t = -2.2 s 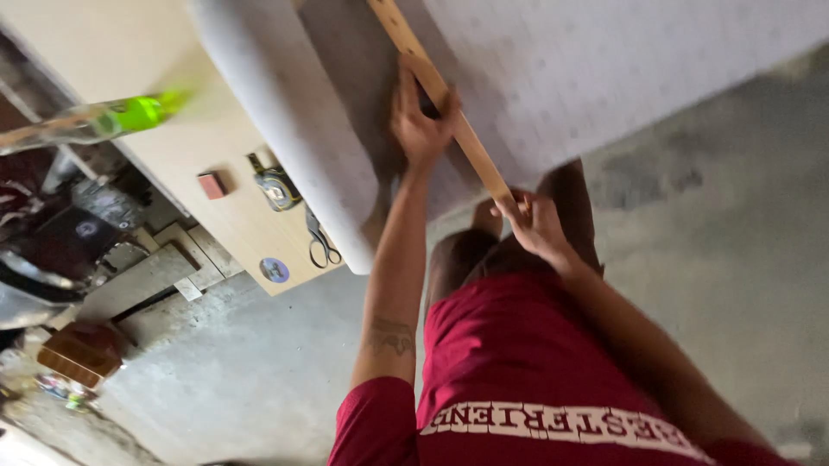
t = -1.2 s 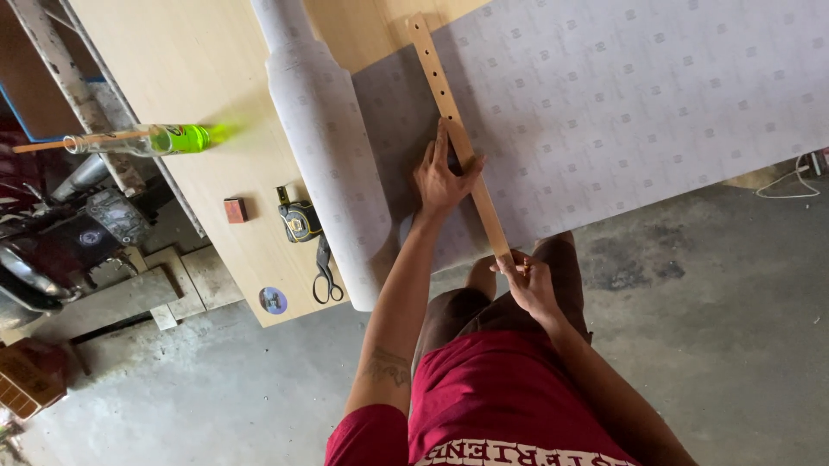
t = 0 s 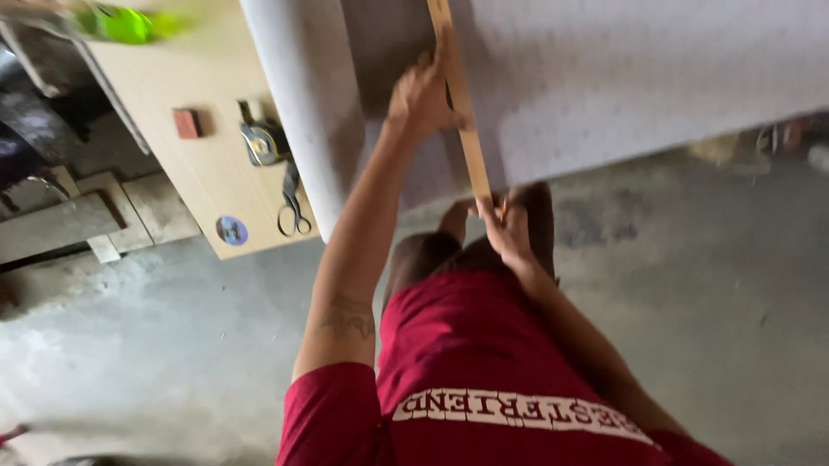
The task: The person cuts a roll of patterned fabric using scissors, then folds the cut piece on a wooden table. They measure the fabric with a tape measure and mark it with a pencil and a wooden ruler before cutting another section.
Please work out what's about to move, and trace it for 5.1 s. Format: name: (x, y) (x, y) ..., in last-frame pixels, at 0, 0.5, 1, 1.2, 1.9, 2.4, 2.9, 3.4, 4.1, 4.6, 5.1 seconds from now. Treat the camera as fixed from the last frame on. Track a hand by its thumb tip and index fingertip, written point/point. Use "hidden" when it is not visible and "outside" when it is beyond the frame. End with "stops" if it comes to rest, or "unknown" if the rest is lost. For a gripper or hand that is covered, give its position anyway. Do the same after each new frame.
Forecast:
wooden ruler with holes: (460, 98) (457, 87) (455, 68) (453, 58) (454, 63) (456, 63) (464, 65) (463, 69) (336, 153) (242, 172) (238, 169)
yellow pencil: (500, 210) (505, 208) (494, 50) (478, 18) outside outside (519, 88) (585, 240) (606, 223) (381, 242) (244, 193)
left hand: (470, 131)/(442, 28) (471, 131)/(440, 23) (466, 129)/(441, 23) (465, 127)/(441, 27) (471, 135)/(437, 16) (472, 133)/(440, 16) (468, 123)/(447, 31) (492, 79)/(446, 18) (351, 205)/(336, 194) (262, 207)/(255, 212) (230, 195)/(223, 190)
right hand: (481, 200)/(475, 208) (485, 202)/(480, 213) (504, 40)/(490, 54) (462, 6)/(466, 28) outside outside (478, 85)/(477, 73) (576, 238)/(572, 230) (592, 224)/(602, 225) (375, 245)/(367, 193) (248, 218)/(257, 200)

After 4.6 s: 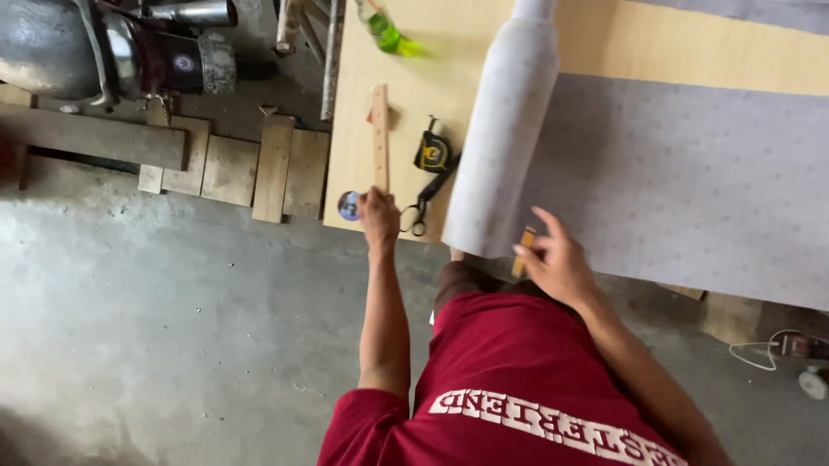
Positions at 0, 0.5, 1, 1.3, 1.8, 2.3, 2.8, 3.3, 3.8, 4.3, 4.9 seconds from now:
yellow pencil: (525, 251) (392, 182) stops
black scissors: (426, 201) (424, 195) (425, 195) (392, 209) (575, 311) (576, 339) (579, 331) (584, 330) (583, 317) (580, 301) (579, 297)
roll of grey patterned fabric: (505, 123) (505, 123) (505, 123) (505, 123) (505, 123) (505, 123) (505, 123) (489, 179) stops
left hand: (390, 197)/(382, 198) (383, 174)/(378, 169) (418, 212)/(418, 201) (396, 228)/(401, 221) (592, 353)/(606, 331) (512, 271)/(491, 265) (526, 252)/(521, 253) (573, 264)/(560, 268) (584, 265)/(569, 271) stops
right hand: (519, 251)/(534, 211) (399, 195)/(410, 186) (450, 234)/(454, 232) (472, 256)/(470, 257) (587, 374)/(588, 370) (592, 380)/(579, 386) (588, 358)/(582, 370) (590, 358)/(590, 371) (582, 348)/(588, 360) (575, 327)/(582, 343) (569, 321)/(579, 342)

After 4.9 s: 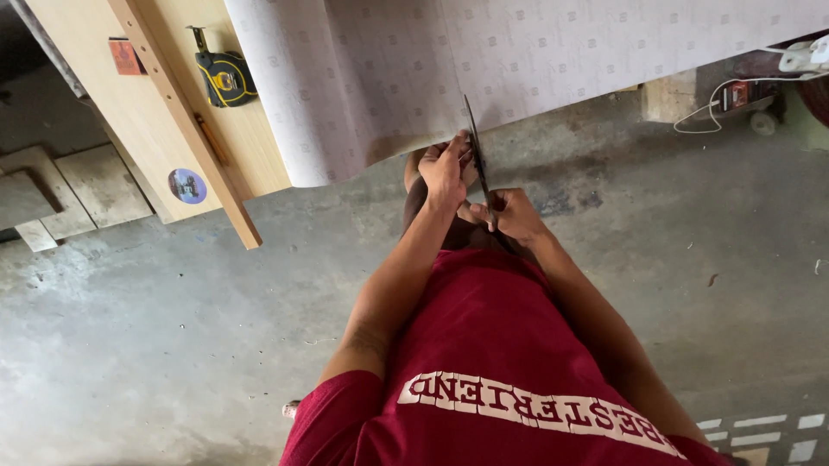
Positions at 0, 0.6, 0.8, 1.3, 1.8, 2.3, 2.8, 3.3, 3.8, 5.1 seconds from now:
black scissors: (481, 166) (480, 167) (478, 167) (477, 166) (474, 149) (472, 145) (471, 145) (468, 129) (470, 127) (464, 101)
roll of grey patterned fabric: (293, 84) (294, 84) (292, 83) (291, 83) (286, 76) (285, 78) (284, 77) (283, 71) (283, 69) (278, 51)
right hand: (469, 204)/(489, 220) (466, 204)/(492, 222) (462, 205)/(492, 223) (464, 209)/(488, 222) (459, 192)/(486, 204) (462, 190)/(481, 199) (461, 189)/(482, 200) (459, 173)/(477, 182) (461, 170)/(477, 183) (455, 147)/(477, 158)

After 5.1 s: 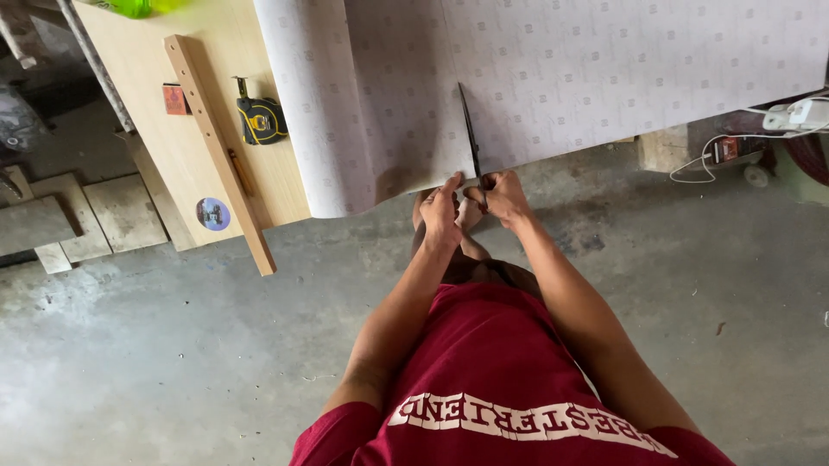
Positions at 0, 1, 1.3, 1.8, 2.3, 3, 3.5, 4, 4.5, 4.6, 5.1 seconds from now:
black scissors: (474, 148) (472, 134) (470, 122) (470, 119) (467, 107) (465, 95) (462, 83) (462, 81) (461, 71) (460, 70) (461, 60)
roll of grey patterned fabric: (315, 101) (313, 90) (311, 86) (310, 84) (307, 81) (307, 76) (307, 75) (307, 73) stops
right hand: (465, 188)/(485, 198) (467, 179)/(482, 186) (466, 164)/(477, 175) (465, 156)/(473, 171) (472, 150)/(474, 158) (460, 133)/(471, 143) (453, 121)/(466, 136) (458, 122)/(465, 132) (455, 111)/(464, 119) (459, 111)/(466, 118) (458, 101)/(465, 107)

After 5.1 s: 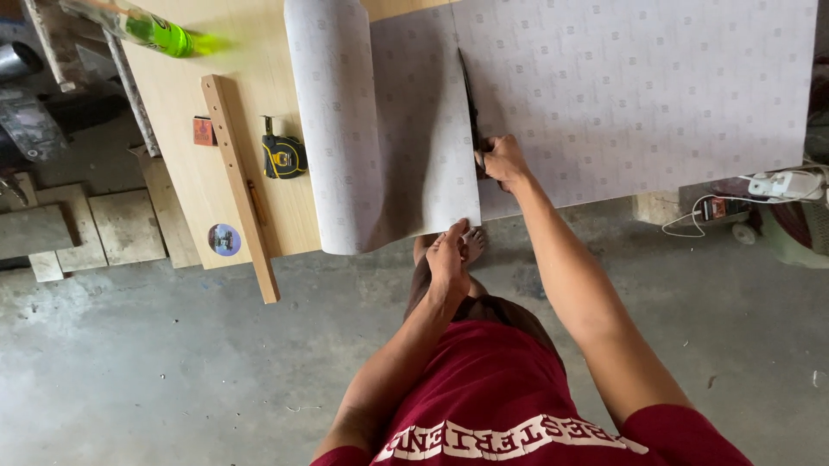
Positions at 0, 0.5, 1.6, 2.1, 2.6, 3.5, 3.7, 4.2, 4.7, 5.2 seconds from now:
black scissors: (474, 114) (472, 101) (470, 90) (472, 81) (473, 74) (470, 63) (469, 59) (466, 184) (352, 215) (274, 165)
roll of grey patterned fabric: (335, 116) (337, 117) (337, 115) (340, 107) (341, 108) (340, 107) (340, 108) (331, 90) stops
left hand: (467, 218)/(469, 233) (465, 219)/(467, 233) (464, 218)/(462, 235) (463, 219)/(463, 234) (464, 216)/(463, 233) (466, 212)/(462, 231) (467, 214)/(463, 232) (458, 227)/(469, 213) (377, 237)/(368, 230) (288, 197)/(274, 195)
right hand: (469, 150)/(475, 156) (463, 139)/(472, 143) (462, 124)/(471, 131) (469, 118)/(475, 125) (464, 108)/(479, 119) (461, 98)/(474, 108) (457, 92)/(471, 103) (469, 235)/(483, 241) (500, 252)/(500, 249) (560, 199)/(567, 195)

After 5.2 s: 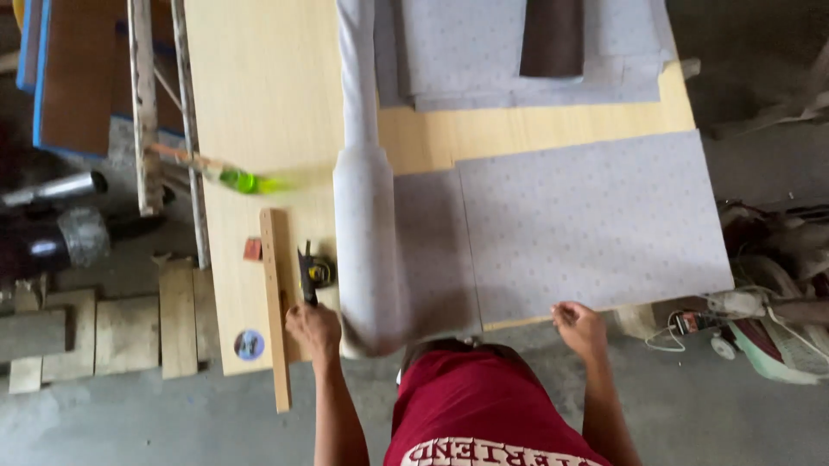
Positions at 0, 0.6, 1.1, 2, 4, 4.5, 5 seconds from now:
grey fabric sheet with dark brown reverse: (531, 45) (531, 45) outside outside outside stops
left hand: (318, 305)/(304, 304) (456, 194)/(438, 183) (466, 197)/(439, 177) (467, 192)/(439, 174) (475, 187)/(446, 174) (475, 197)/(441, 180) (529, 294)/(511, 258)
right hand: (551, 312)/(557, 308) (535, 230)/(542, 222) (519, 46)/(541, 30) (602, 17)/(598, 19) (671, 100)/(699, 98) (703, 247)/(732, 268) (706, 269)/(725, 300)

